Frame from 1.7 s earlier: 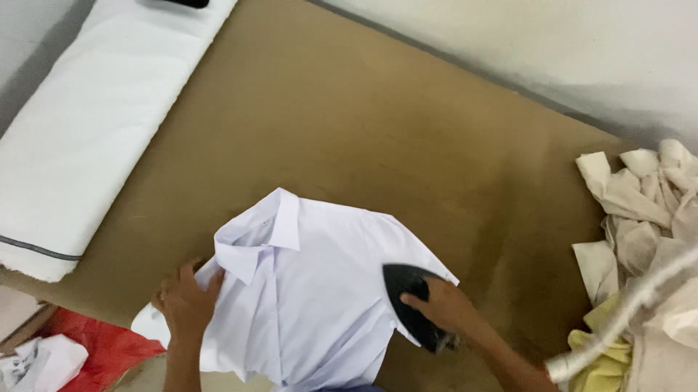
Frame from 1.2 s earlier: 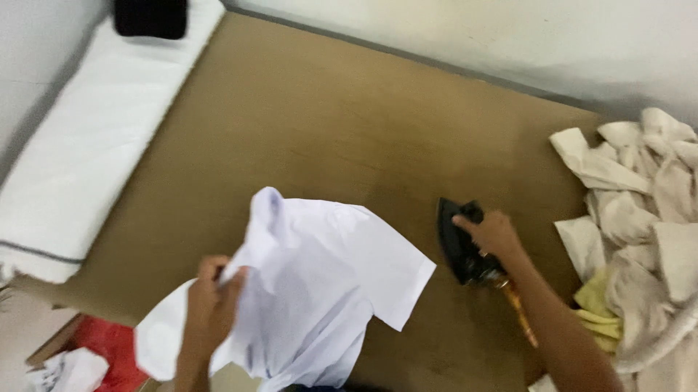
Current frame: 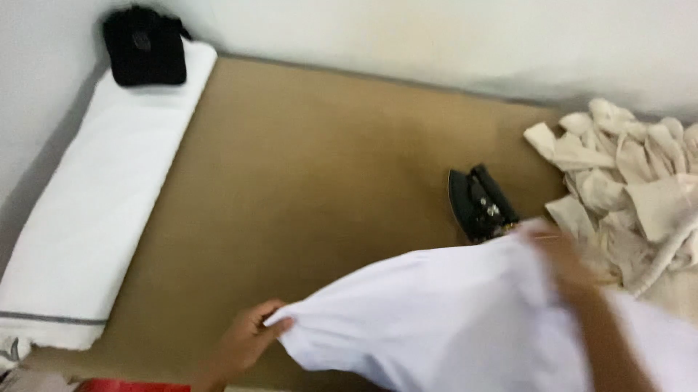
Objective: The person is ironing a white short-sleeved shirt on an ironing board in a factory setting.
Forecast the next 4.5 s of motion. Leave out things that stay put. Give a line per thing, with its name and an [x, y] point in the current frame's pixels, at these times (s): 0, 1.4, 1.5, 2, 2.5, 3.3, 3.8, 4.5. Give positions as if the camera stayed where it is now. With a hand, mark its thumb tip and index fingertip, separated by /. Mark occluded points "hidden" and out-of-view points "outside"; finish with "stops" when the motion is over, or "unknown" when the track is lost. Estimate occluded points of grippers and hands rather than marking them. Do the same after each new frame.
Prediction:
white short-sleeved shirt: [469, 321] [423, 304] [416, 302] [417, 310] [422, 300] [439, 307] stops
left hand: [290, 317]/[295, 317] [310, 312]/[290, 301] [304, 308]/[263, 286] [346, 329]/[328, 304] [300, 314]/[287, 311] [329, 314]/[333, 314] [332, 317]/[336, 318] [328, 313]/[333, 315]
right hand: [539, 262]/[528, 234] [383, 234]/[380, 215] [394, 228]/[393, 210] [358, 268]/[355, 248] [303, 293]/[306, 287] [333, 298]/[329, 296] [338, 307]/[338, 308] [331, 301]/[335, 303]

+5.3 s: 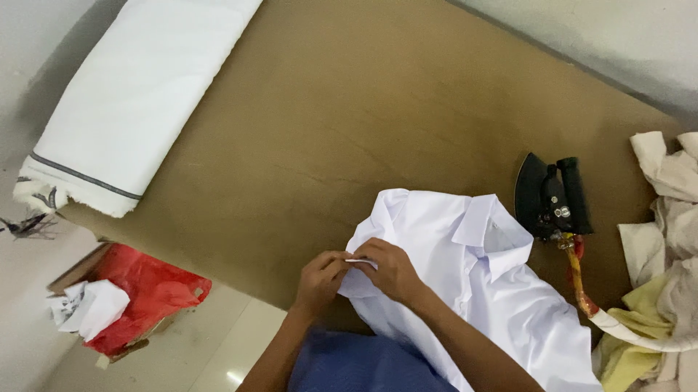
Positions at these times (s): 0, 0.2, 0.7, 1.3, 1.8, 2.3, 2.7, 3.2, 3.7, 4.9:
white short-sleeved shirt: [471, 296] [472, 294] [470, 296] [475, 296] [450, 290] [450, 290] [441, 271] [431, 280] stops
black steam iron: [551, 197] [551, 197] [551, 197] [551, 197] [551, 197] [551, 197] [552, 181] [397, 223] [300, 244] [384, 216]
left hand: [348, 262]/[348, 268] [347, 260]/[346, 266] [353, 258]/[355, 252] [350, 250]/[352, 250] [307, 249]/[309, 257] [315, 248]/[288, 224] [319, 269]/[272, 244] [318, 279]/[299, 267] [309, 297]/[295, 293] [307, 218]/[297, 219]
right hand: [354, 262]/[353, 259] [357, 258]/[355, 262] [358, 253]/[358, 256] [356, 248]/[356, 244] [434, 205]/[436, 194] [431, 209]/[444, 184] [553, 221]/[562, 191] [398, 221]/[396, 200] [262, 226]/[278, 210] [356, 192]/[372, 181]

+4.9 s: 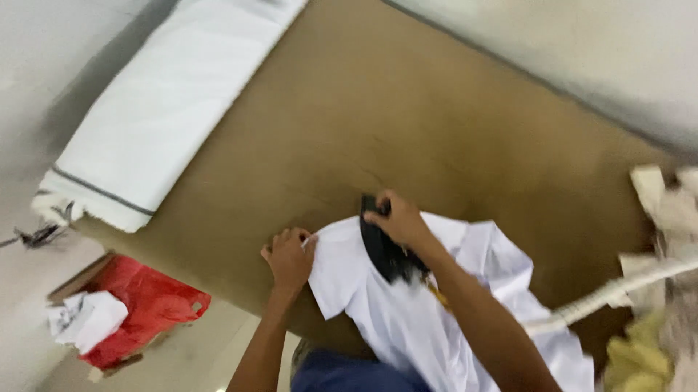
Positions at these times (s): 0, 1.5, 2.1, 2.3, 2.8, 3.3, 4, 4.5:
white short-sleeved shirt: [447, 310] [459, 320] outside outside [394, 296] [379, 295] [371, 284] [369, 281]
black steam iron: [389, 242] [507, 172] stops
left hand: [313, 240]/[303, 240] [411, 226]/[398, 222] [265, 350]/[276, 328] outside [304, 168]/[293, 135] [249, 226]/[203, 193] [233, 307]/[223, 300] [312, 243]/[314, 226]
right hand: [364, 217]/[379, 207] [535, 225]/[542, 223] outside outside [540, 274]/[562, 259] [542, 344]/[569, 334] outside [459, 279]/[467, 274]

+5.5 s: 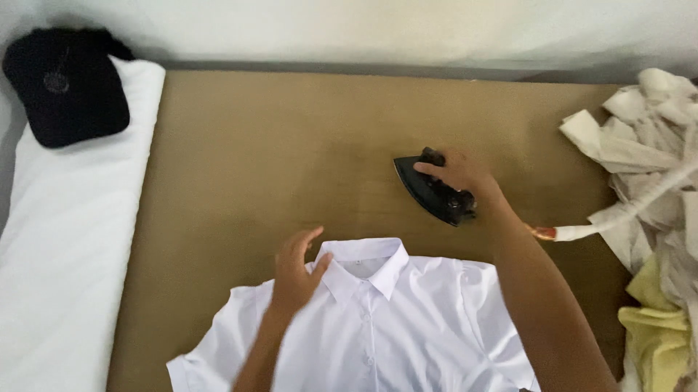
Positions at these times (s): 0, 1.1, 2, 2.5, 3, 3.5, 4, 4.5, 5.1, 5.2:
white short-sleeved shirt: [369, 348] [369, 348] [369, 348] [369, 348] [369, 348] [372, 360] [364, 292] [353, 280] [364, 277] [370, 285]
black steam iron: [435, 187] [347, 268] [385, 352] [412, 345] [510, 260] [540, 223] [540, 223] [540, 223] [540, 223] [532, 219]
left hand: [331, 257]/[322, 232] [292, 297]/[270, 278] [368, 287]/[360, 273] [362, 276]/[353, 268] [280, 278]/[263, 264] [262, 271]/[250, 264] [331, 241]/[311, 202] [481, 238]/[474, 235] [505, 228]/[479, 218] [510, 255]/[475, 226]
right hand: [418, 164]/[436, 152] [311, 262]/[324, 241] [363, 339]/[383, 326] [388, 318]/[410, 325] [496, 238]/[520, 254] [453, 251]/[462, 240] [489, 286]/[496, 257] [501, 387]/[496, 372] [525, 347]/[520, 336] [534, 261]/[547, 247]

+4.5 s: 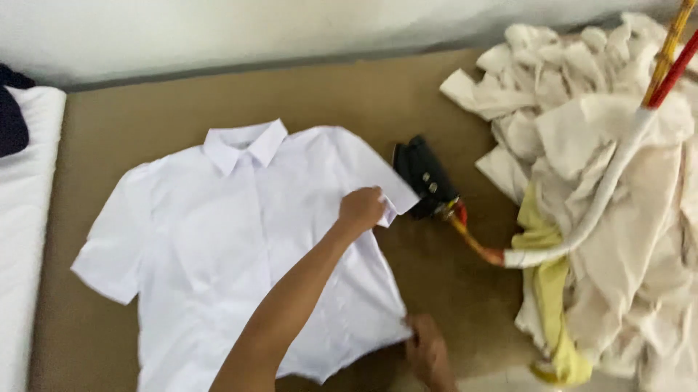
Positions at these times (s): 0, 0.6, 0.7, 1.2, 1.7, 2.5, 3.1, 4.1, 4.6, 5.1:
black steam iron: [425, 177] [425, 177] [417, 175] [455, 253] [385, 238] [382, 351] [370, 365] [357, 377] [330, 385] [336, 285]
left hand: [377, 200]/[374, 200] [390, 185]/[372, 182] [390, 206]/[362, 188] [403, 337]/[397, 317] [420, 362]/[412, 329] [323, 391]/[303, 369] [314, 382]/[310, 375] [284, 355]/[279, 360] [266, 365]/[267, 365] outside/[337, 363]
right hand: [412, 333]/[405, 319] [423, 290]/[419, 282] [417, 210]/[427, 196] [441, 229]/[449, 233] [359, 221]/[380, 214] [360, 380]/[374, 357] outside/[352, 368] [329, 391]/[344, 377] outside/[307, 377] [301, 275]/[326, 284]

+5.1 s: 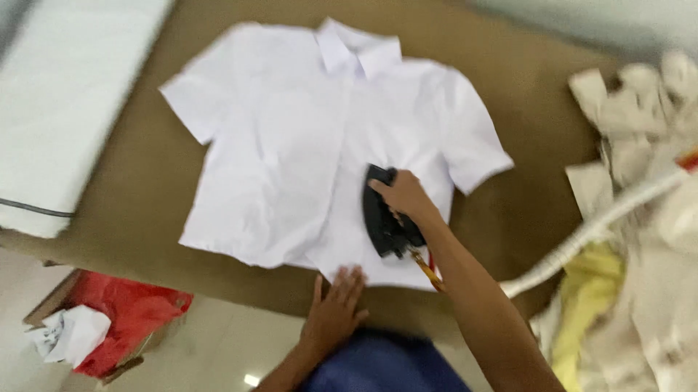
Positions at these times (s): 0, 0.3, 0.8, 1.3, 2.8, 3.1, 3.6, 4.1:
white short-sleeved shirt: [336, 158] [336, 158] [336, 158] [336, 158] [336, 158] [336, 158] [319, 156] [305, 152]
black steam iron: [390, 212] [369, 278] [366, 253] [363, 270] [316, 199] [290, 253] [251, 254] [254, 269]
left hand: [368, 313]/[364, 277] [328, 274]/[329, 270] [338, 300]/[340, 280] [296, 249]/[303, 236] [266, 285]/[270, 268] [208, 238]/[189, 234] [189, 238]/[181, 235] [179, 234]/[166, 231]
right hand: [369, 186]/[389, 204] [341, 258]/[360, 259] [344, 227]/[357, 231] [343, 236]/[356, 245] [299, 167]/[315, 189] [264, 234]/[288, 240] [223, 241]/[254, 237] [214, 271]/[246, 257]

